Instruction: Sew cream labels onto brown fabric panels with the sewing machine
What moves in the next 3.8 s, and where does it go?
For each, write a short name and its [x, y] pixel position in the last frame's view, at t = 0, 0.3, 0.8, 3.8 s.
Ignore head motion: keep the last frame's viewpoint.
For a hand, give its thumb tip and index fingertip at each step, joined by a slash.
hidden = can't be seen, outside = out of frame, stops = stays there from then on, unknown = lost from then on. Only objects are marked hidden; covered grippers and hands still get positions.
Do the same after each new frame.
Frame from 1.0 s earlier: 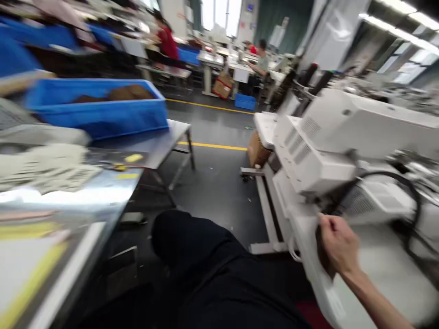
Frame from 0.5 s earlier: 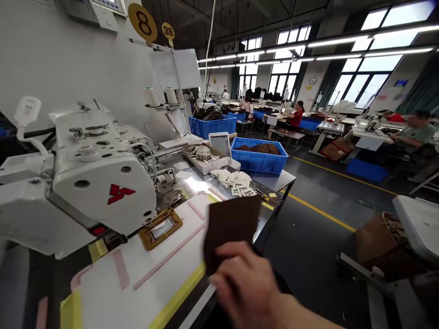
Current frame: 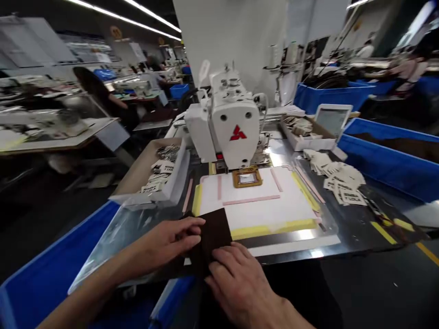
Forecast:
brown fabric panel: [211, 242] [213, 264] [208, 270] hidden
metal side table: [422, 215] hidden hidden [422, 185]
blue crate of brown panels: [394, 157] [394, 157] hidden [412, 150]
right hand: [215, 270]/[213, 264] [249, 264]/[239, 256] [231, 293]/[239, 309] [400, 215]/[394, 217]

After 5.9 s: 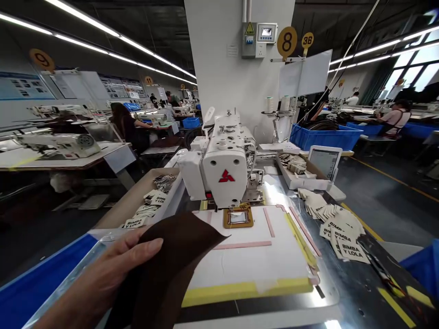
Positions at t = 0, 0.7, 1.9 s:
brown fabric panel: hidden [196, 310] [233, 279]

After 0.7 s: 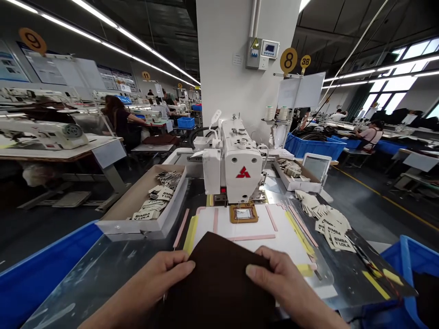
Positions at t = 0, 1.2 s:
brown fabric panel: [221, 285] [245, 265]
left hand: [200, 260]/[186, 284] [219, 265]/[208, 271]
right hand: [248, 268]/[251, 275] [268, 255]/[270, 265]

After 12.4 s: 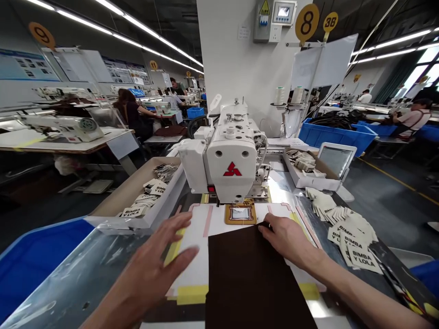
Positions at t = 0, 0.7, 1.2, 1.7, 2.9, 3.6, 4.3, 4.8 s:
brown fabric panel: [250, 281] [241, 264] [235, 251] [237, 245] [237, 256] stops
left hand: [195, 233]/[193, 218] [216, 231]/[207, 237] [209, 231]/[212, 229] unknown
right hand: [264, 226]/[268, 230] [266, 228]/[273, 236] [265, 229]/[268, 234] [266, 229]/[269, 235] [266, 229]/[270, 238] [266, 229]/[270, 236] [267, 230]/[269, 236] [268, 213]/[272, 221]

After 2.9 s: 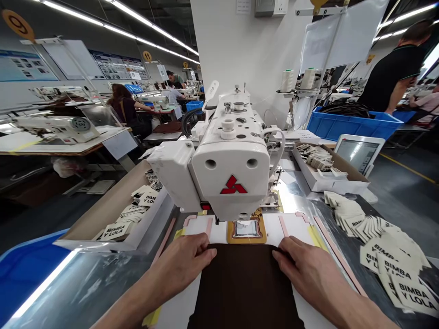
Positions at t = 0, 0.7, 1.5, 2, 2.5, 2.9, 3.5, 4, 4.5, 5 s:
brown fabric panel: [244, 291] [245, 295] [245, 291] [243, 290] [251, 288] [249, 304] [248, 266] [249, 270] [252, 270] [249, 264]
left hand: [212, 251]/[195, 258] [214, 250]/[195, 258] [214, 248]/[196, 257] [217, 227]/[203, 235] [220, 229]/[203, 237] [212, 267]/[190, 275] unknown
right hand: [279, 251]/[286, 262] [280, 251]/[286, 260] [281, 252]/[283, 260] [281, 229]/[288, 240] [280, 229]/[289, 237] [295, 279]/[307, 293] [280, 218]/[288, 222] [281, 220]/[288, 227] [284, 225]/[278, 224] [274, 243]/[264, 238]

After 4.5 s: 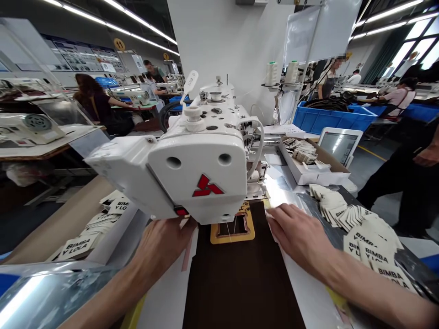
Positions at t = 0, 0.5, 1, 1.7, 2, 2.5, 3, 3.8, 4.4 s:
brown fabric panel: [239, 272] [235, 267] [233, 272] [231, 274] [233, 267] [232, 262] [235, 254] [232, 254] [236, 249]
left hand: [191, 224]/[191, 223] [199, 249]/[200, 227] [196, 274]/[207, 269] [192, 282]/[204, 269] [191, 265]/[201, 255] [197, 248]/[188, 246] [198, 236]/[199, 231] [196, 250]/[202, 227] [206, 263]/[214, 232]
right hand: [270, 222]/[265, 221] [260, 243]/[251, 237] [233, 229]/[239, 241] [225, 237]/[229, 247] unknown

